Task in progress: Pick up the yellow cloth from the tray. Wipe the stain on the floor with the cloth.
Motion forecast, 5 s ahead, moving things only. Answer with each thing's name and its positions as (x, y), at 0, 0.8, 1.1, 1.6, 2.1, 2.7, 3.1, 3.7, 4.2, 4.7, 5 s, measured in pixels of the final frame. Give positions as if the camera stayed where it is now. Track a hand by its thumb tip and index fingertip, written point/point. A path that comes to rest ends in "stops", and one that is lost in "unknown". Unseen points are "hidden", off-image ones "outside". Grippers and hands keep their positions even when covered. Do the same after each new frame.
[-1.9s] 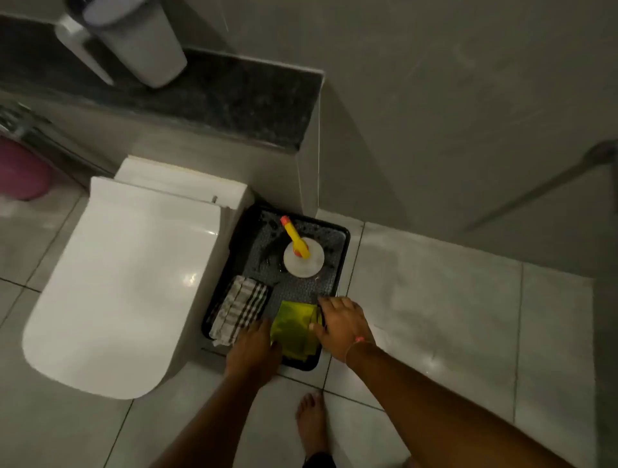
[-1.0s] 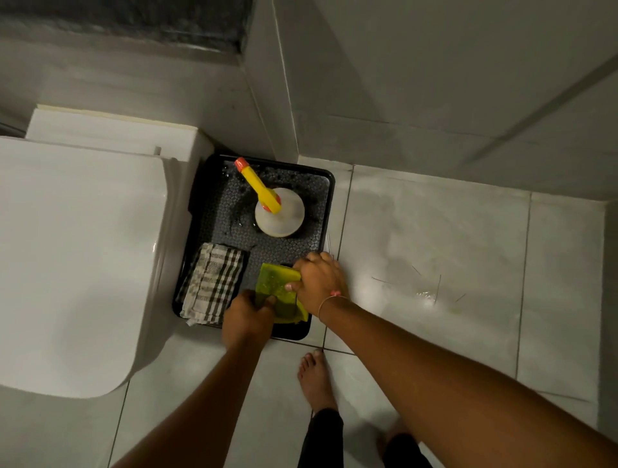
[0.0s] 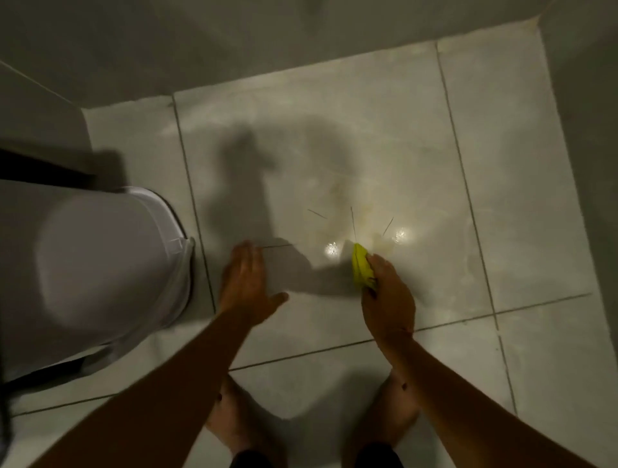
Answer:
yellow cloth: (363, 267) (408, 283) (389, 255) (420, 230) (404, 175) (367, 193) (350, 190) (289, 231) (299, 243) (278, 237) (296, 215)
left hand: (288, 294)/(254, 244) (278, 286)/(240, 235) (277, 287)/(239, 234) (278, 284)/(238, 234) (277, 280)/(237, 235) stops
right hand: (368, 281)/(369, 253) (401, 312)/(392, 272) (378, 279)/(372, 242) (402, 247)/(409, 217) (378, 184)/(393, 157) (358, 221)/(347, 188) (350, 214)/(331, 190) (292, 258)/(265, 235) (309, 264)/(280, 256) (268, 269)/(252, 241) (294, 243)/(274, 219)

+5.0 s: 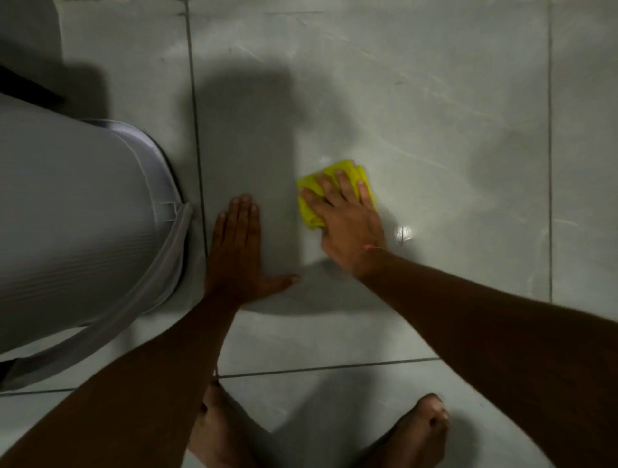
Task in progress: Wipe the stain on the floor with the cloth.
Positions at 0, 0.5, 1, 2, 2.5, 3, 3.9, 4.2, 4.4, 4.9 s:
yellow cloth: (334, 194) (381, 207) (376, 264) (481, 254) (495, 230) (495, 147) (403, 125) (387, 86) (386, 182) (423, 195)
left hand: (296, 271)/(248, 207) (297, 273)/(251, 208) (297, 272)/(252, 206) (301, 254)/(249, 205) (291, 252)/(250, 206) (292, 251)/(250, 205) (293, 253)/(252, 209) (287, 252)/(254, 209) (283, 249)/(253, 208) (283, 246)/(255, 206)
right hand: (327, 231)/(304, 195) (351, 238)/(351, 193) (376, 297)/(348, 260) (464, 276)/(469, 233) (469, 241)/(499, 209) (458, 160)/(486, 130) (395, 157)/(375, 123) (372, 117)/(361, 84) (396, 213)/(362, 186) (399, 222)/(393, 186)

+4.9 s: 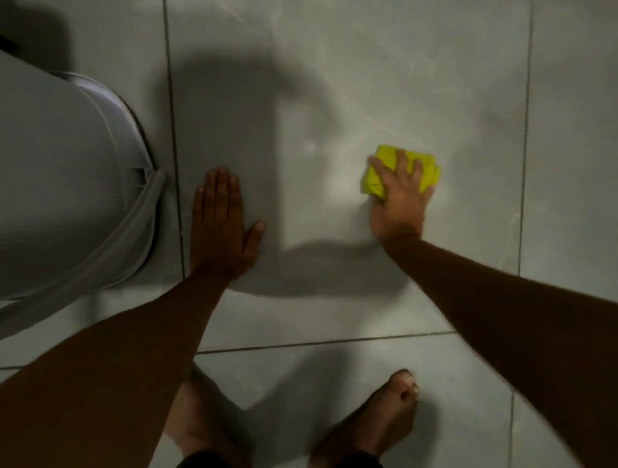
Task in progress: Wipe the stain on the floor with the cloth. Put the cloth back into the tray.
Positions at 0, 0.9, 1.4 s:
yellow cloth: (401, 172) (381, 253) (188, 388)
left hand: (259, 220)/(231, 177) (265, 233)/(250, 192) (33, 426)/outside
right hand: (377, 199)/(372, 162) (382, 276)/(357, 244) (206, 326)/(227, 246)

